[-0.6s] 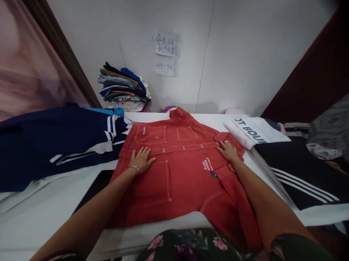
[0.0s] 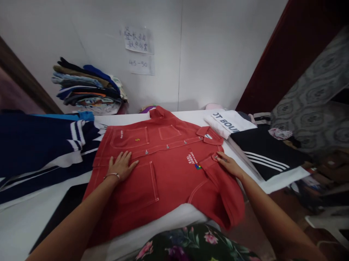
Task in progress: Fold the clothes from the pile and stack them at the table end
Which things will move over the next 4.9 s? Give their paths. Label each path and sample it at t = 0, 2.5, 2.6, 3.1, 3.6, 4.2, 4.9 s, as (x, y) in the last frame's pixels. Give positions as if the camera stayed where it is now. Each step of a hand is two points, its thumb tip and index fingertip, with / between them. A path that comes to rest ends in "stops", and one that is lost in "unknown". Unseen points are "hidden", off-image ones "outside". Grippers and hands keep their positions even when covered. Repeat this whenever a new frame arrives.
red button-up jacket: (164, 165) (159, 158) (157, 153) (160, 152) (157, 152) (158, 152) (159, 163)
left hand: (137, 161)/(131, 153) (80, 198)/(82, 194) (89, 174)/(89, 174) unknown
right hand: (217, 158)/(216, 152) (276, 127)/(269, 126) (250, 108)/(247, 109) (200, 121)/(200, 120) (214, 143)/(214, 142) (215, 147)/(214, 147) (217, 147)/(218, 145)

